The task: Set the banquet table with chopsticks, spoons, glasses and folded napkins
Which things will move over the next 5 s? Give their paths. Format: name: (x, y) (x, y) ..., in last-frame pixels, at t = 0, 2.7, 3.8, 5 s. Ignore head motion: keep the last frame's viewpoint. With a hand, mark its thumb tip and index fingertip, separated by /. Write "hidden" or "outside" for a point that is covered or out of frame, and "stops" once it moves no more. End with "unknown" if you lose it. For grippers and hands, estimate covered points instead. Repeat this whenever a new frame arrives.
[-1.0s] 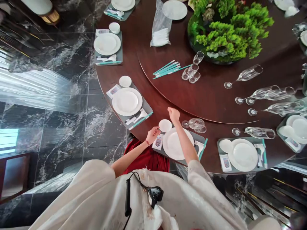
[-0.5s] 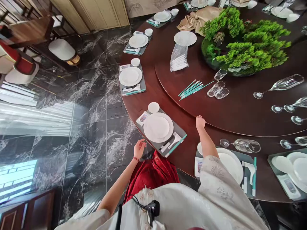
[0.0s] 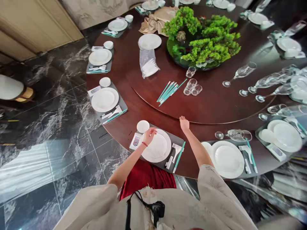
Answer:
clear stemmed glass: (241, 73) (227, 144) (230, 144) (230, 144)
clear tumbler: (189, 89) (229, 162) (233, 143) (233, 143)
dark wooden turntable: (201, 54) (261, 84) (261, 84) (206, 62)
left hand: (155, 131)/(156, 129) (223, 165)/(218, 155) (219, 163)/(216, 161) (148, 147)/(149, 147)
right hand: (182, 121)/(180, 118) (226, 146)/(223, 141) (207, 152)/(202, 151) (177, 121)/(174, 118)

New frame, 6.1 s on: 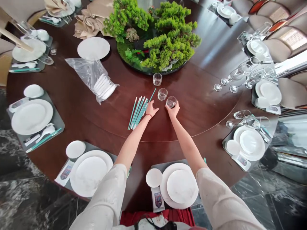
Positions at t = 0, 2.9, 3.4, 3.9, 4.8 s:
clear tumbler: (171, 102) (183, 150) (190, 154) stops
clear tumbler: (163, 95) (119, 166) (123, 149) (120, 152) (120, 152)
clear tumbler: (157, 79) (157, 79) (157, 79) (157, 79) (119, 120)
left hand: (158, 109)/(155, 101) (130, 161)/(115, 160) (131, 149)/(116, 145) (123, 174)/(109, 164) (108, 131)/(104, 117)
right hand: (167, 105)/(176, 100) (180, 153)/(179, 146) (157, 154)/(157, 148) unknown

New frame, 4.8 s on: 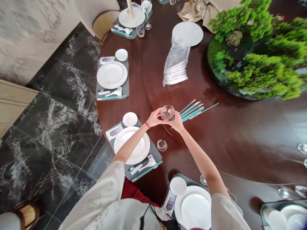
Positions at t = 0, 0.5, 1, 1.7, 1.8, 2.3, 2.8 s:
clear tumbler: (167, 113) (142, 91) (132, 80) (133, 79) (133, 79) (133, 79) hidden
left hand: (168, 123)/(167, 108) (146, 98)/(139, 89) (139, 87)/(127, 81) (151, 142)/(152, 134) (152, 144)/(151, 135) (198, 155)/(197, 144) (186, 155)/(185, 140)
right hand: (163, 121)/(168, 111) (154, 106)/(161, 94) (186, 121)/(186, 120) (184, 148)/(183, 141) (183, 148)/(182, 140) (239, 128)/(235, 128) unknown

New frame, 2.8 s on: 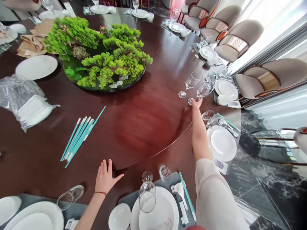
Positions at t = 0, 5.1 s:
left hand: (122, 172)/(113, 157) outside

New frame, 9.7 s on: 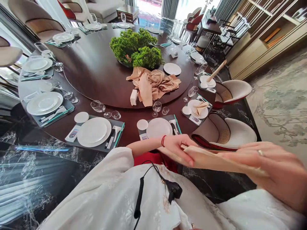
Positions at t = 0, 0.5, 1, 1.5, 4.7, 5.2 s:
beige cloth napkin: (216, 160) (226, 172) (205, 208) outside (107, 86) (115, 96)
left hand: (191, 171)/(193, 160) (148, 171)/(142, 162) outside outside/(189, 197) (95, 100)/(95, 99) (108, 85)/(107, 86)

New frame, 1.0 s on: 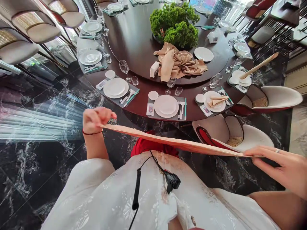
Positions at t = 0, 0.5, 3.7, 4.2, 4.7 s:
beige cloth napkin: (173, 141) (159, 141) (136, 53) (140, 66) (138, 64)
left hand: (93, 127)/(99, 123) (164, 134)/(162, 118) (123, 62)/(123, 62) (137, 56)/(136, 57) (133, 55)/(133, 53)

